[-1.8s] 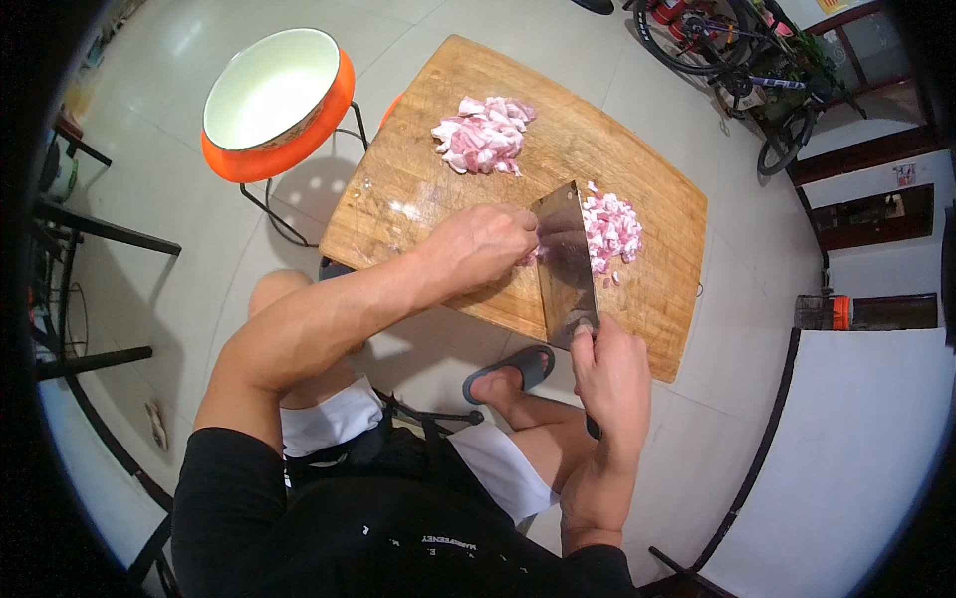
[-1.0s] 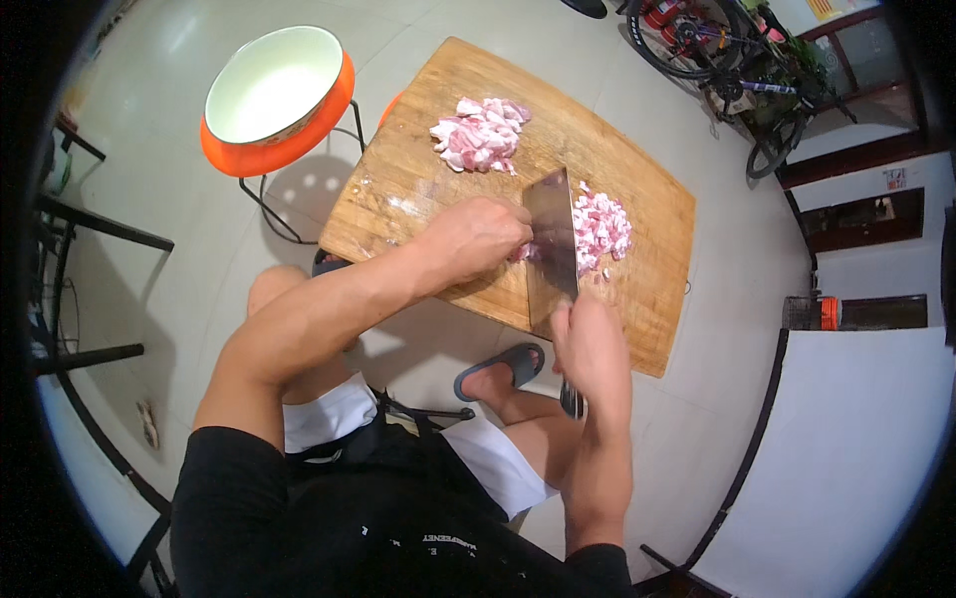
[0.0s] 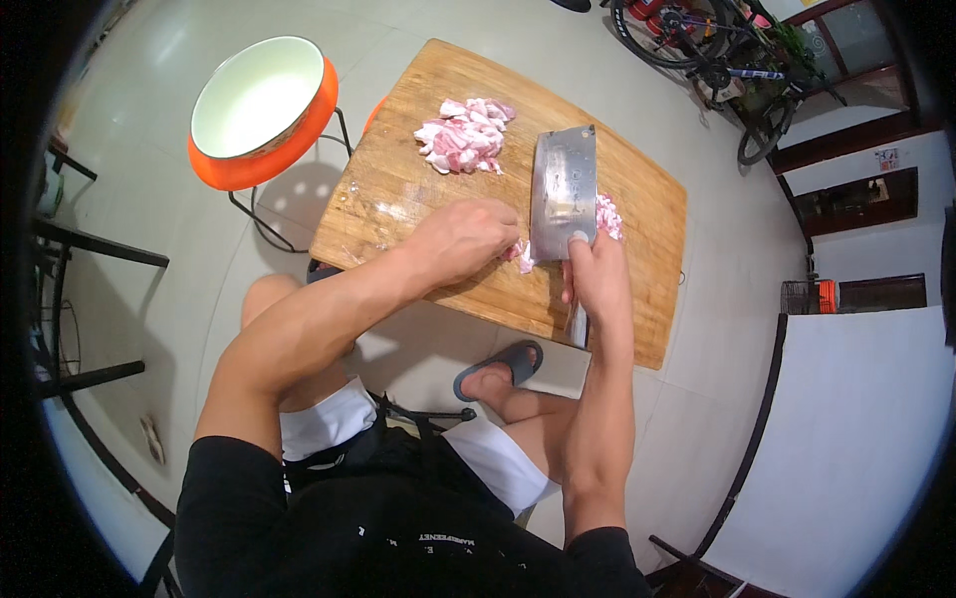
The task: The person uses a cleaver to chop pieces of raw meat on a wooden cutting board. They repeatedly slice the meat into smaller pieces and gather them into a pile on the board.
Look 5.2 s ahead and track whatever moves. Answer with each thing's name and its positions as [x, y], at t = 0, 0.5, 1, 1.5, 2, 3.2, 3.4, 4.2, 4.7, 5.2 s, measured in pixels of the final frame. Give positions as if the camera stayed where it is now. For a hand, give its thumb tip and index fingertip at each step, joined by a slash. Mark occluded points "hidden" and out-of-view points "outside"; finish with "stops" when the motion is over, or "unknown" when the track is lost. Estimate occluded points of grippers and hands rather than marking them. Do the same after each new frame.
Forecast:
steel cleaver: [565, 200] [546, 249] [534, 219] [535, 205] [564, 196] [564, 202] [564, 201] [574, 194] [597, 204] [641, 228]
small strips of raw meat: [517, 251] [513, 251] [507, 253] [510, 254] [501, 239] [485, 225] [495, 225] [510, 222] [521, 221] hidden
left hand: [504, 249]/[502, 244] [499, 247]/[500, 243] [501, 245]/[502, 241] [505, 252]/[503, 244] [492, 229]/[500, 222] [481, 223]/[471, 213] [500, 227]/[501, 216] [542, 181]/[574, 198] [533, 189]/[545, 197] [533, 248]/[557, 234]
right hand: [575, 240]/[566, 257] [561, 299]/[564, 315] [543, 267]/[553, 286] [547, 249]/[555, 270] [572, 235]/[564, 255] [570, 249]/[566, 267] [570, 245]/[563, 262] [587, 243]/[573, 239] [603, 246]/[594, 246] [634, 264]/[620, 271]

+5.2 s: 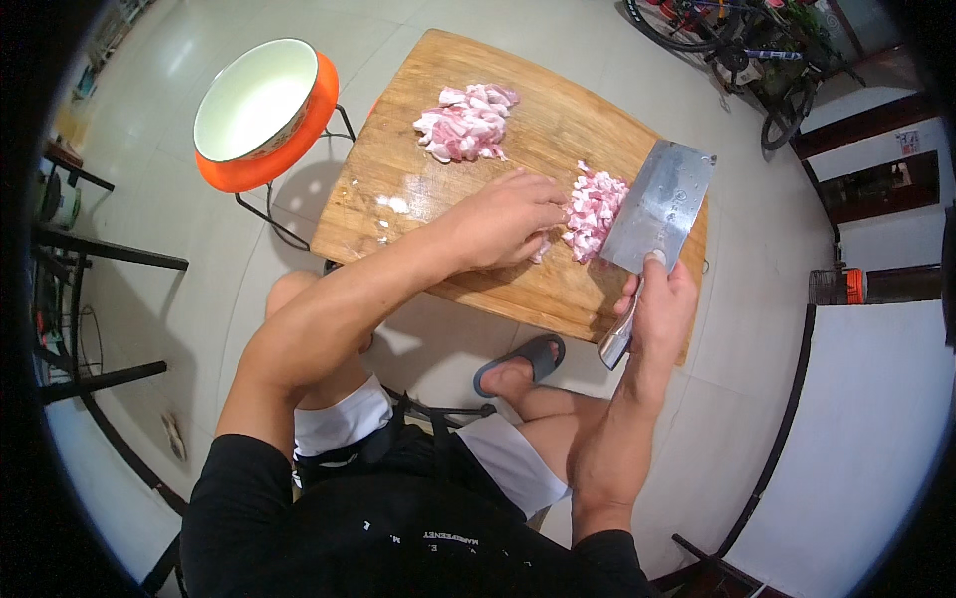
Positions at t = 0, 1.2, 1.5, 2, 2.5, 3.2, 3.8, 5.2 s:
steel cleaver: [657, 212] [647, 205] [652, 205] [588, 221] [580, 225] [587, 198] [580, 207] [567, 230]
small strips of raw meat: hidden hidden [540, 218] [545, 220] [553, 221] [549, 211] [539, 221] [545, 241]
left hand: [543, 236]/[567, 221] [554, 227]/[551, 213] [534, 225]/[532, 209] [539, 226]/[540, 214] [545, 228]/[540, 223] [545, 225]/[540, 215] [528, 222]/[523, 214] [535, 235]/[532, 231]
right hand: [652, 251]/[637, 259] [638, 255]/[629, 261] [639, 254]/[629, 257] [599, 277]/[602, 286] [594, 282]/[597, 292] [598, 240]/[592, 254] [599, 264]/[606, 276] [584, 283]/[591, 302]

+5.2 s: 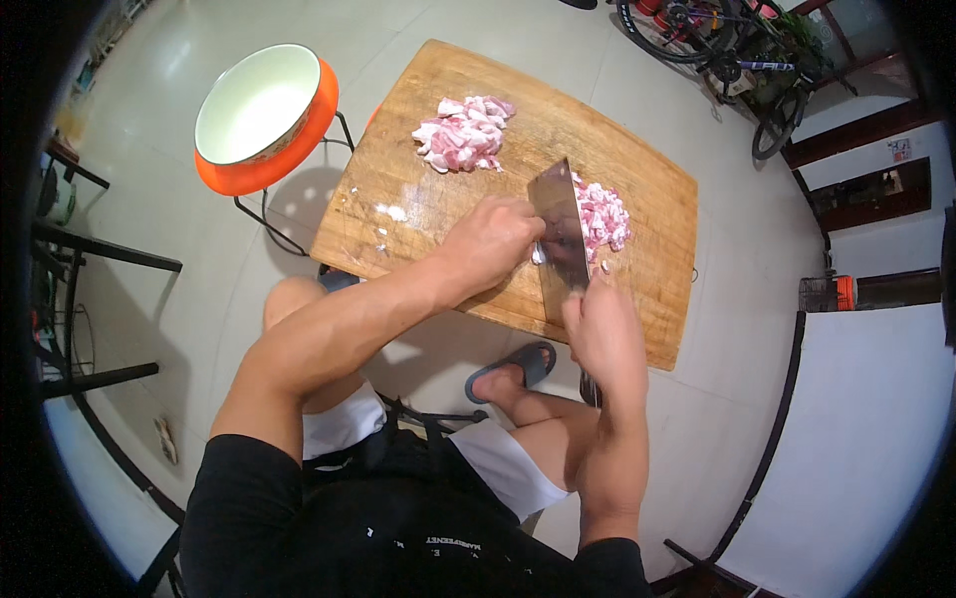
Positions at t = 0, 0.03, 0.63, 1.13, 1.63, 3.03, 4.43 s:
steel cleaver: [559, 239] [560, 244] [560, 229] [595, 199] [555, 231] [553, 221] [568, 214]
small strips of raw meat: [538, 250] [538, 250] [539, 237] [534, 234] [531, 235] [533, 223] [518, 226]
left hand: [528, 244]/[525, 239] [529, 244]/[526, 240] [529, 241]/[525, 233] [525, 243]/[519, 235] [524, 243]/[520, 235] [527, 227]/[521, 217] [509, 229]/[506, 218]
right hand: [575, 291]/[582, 309] [577, 300]/[584, 319] [573, 284]/[581, 300] [598, 243]/[590, 259] [575, 288]/[580, 297] [565, 273]/[577, 290] [588, 267]/[592, 277]

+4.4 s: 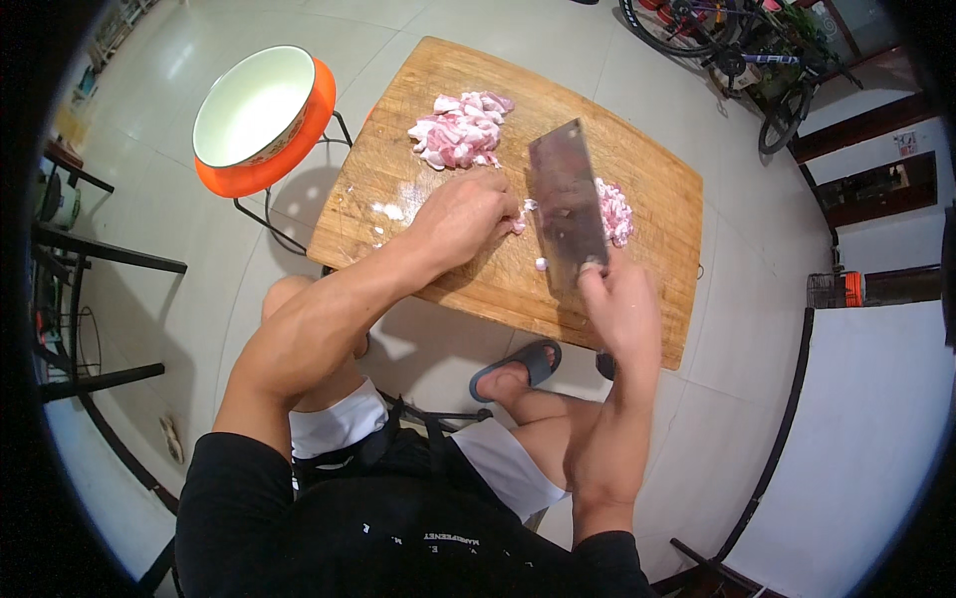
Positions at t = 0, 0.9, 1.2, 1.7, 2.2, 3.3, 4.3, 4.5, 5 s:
steel cleaver: [569, 211] [543, 221] [533, 190] [537, 188] [543, 211] [584, 199] [537, 220] [536, 219] [528, 192]
right hand: [590, 265]/[595, 274] [561, 283]/[574, 299] [548, 244]/[564, 260] [549, 242]/[564, 260] [557, 262]/[572, 277] [599, 243]/[593, 254] [561, 281]/[570, 285] [559, 282]/[569, 287] [542, 251]/[557, 262]

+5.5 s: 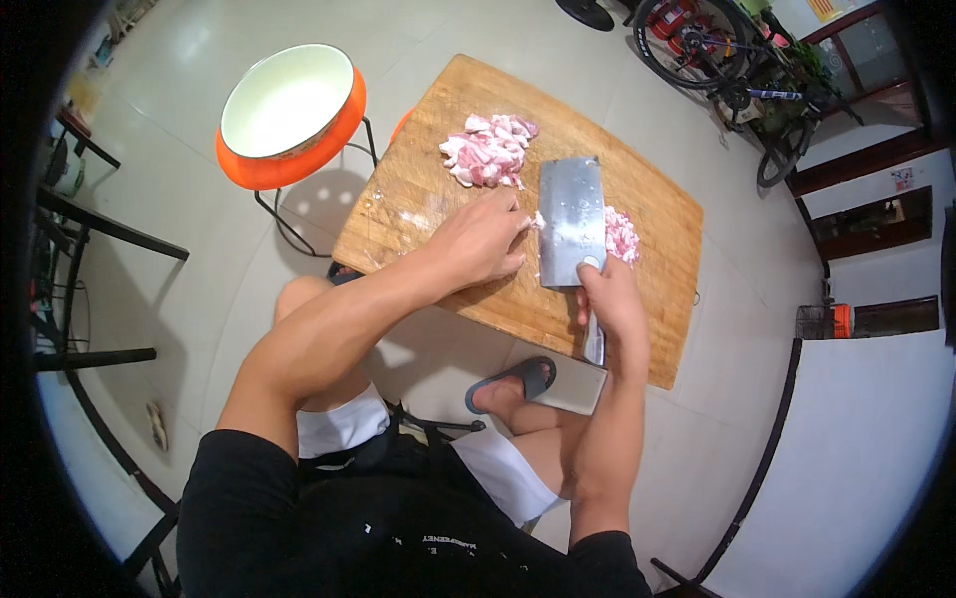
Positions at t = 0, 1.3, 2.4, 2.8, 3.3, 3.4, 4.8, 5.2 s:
steel cleaver: [572, 226] [591, 246] [557, 247] [549, 230] [546, 217] [546, 212] [542, 201] [560, 248]
small strips of raw meat: [533, 223] [517, 226] [523, 237] [529, 235] [527, 241] [527, 242] hidden [529, 230]
right hand: [581, 266]/[572, 277] [604, 285]/[600, 296] [581, 304]/[586, 317] [561, 289]/[574, 303] [558, 275]/[571, 289] [557, 264]/[569, 277] [557, 259]/[567, 271] [579, 290]/[580, 300]

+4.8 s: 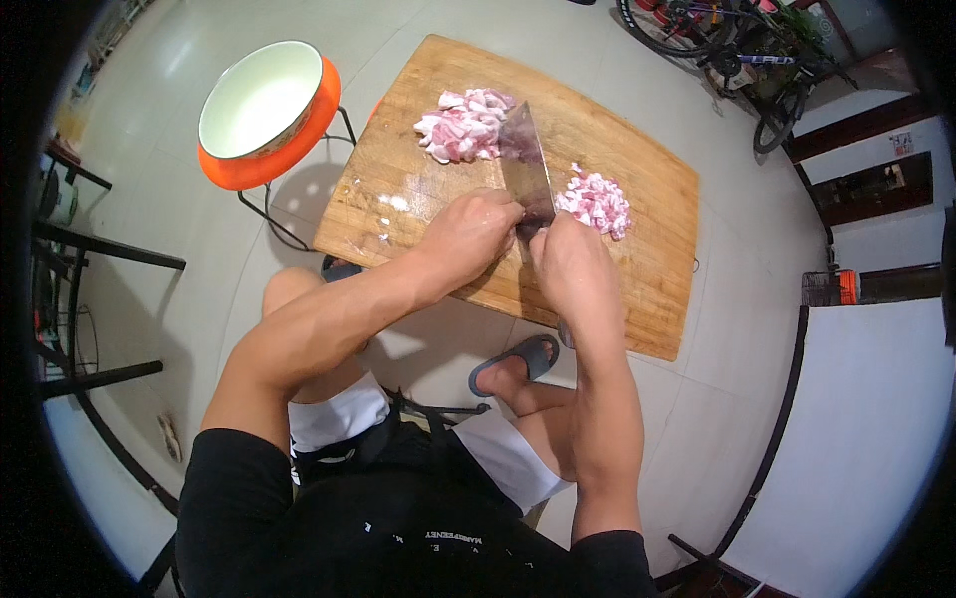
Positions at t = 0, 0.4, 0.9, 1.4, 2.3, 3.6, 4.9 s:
steel cleaver: [526, 175] [550, 222] [565, 199] [543, 227] [538, 181] [562, 215] [557, 189]
left hand: [507, 233]/[507, 228] [512, 211]/[511, 203] [511, 223]/[505, 218] [511, 227]/[507, 221] [513, 217]/[513, 214] [519, 217]/[514, 209] [524, 217]/[517, 215]
right hand: [545, 233]/[557, 245] [572, 265]/[574, 275] [587, 252]/[593, 260] [565, 284]/[576, 289] [553, 229]/[566, 243] [584, 264]/[589, 272] [573, 229]/[577, 234]

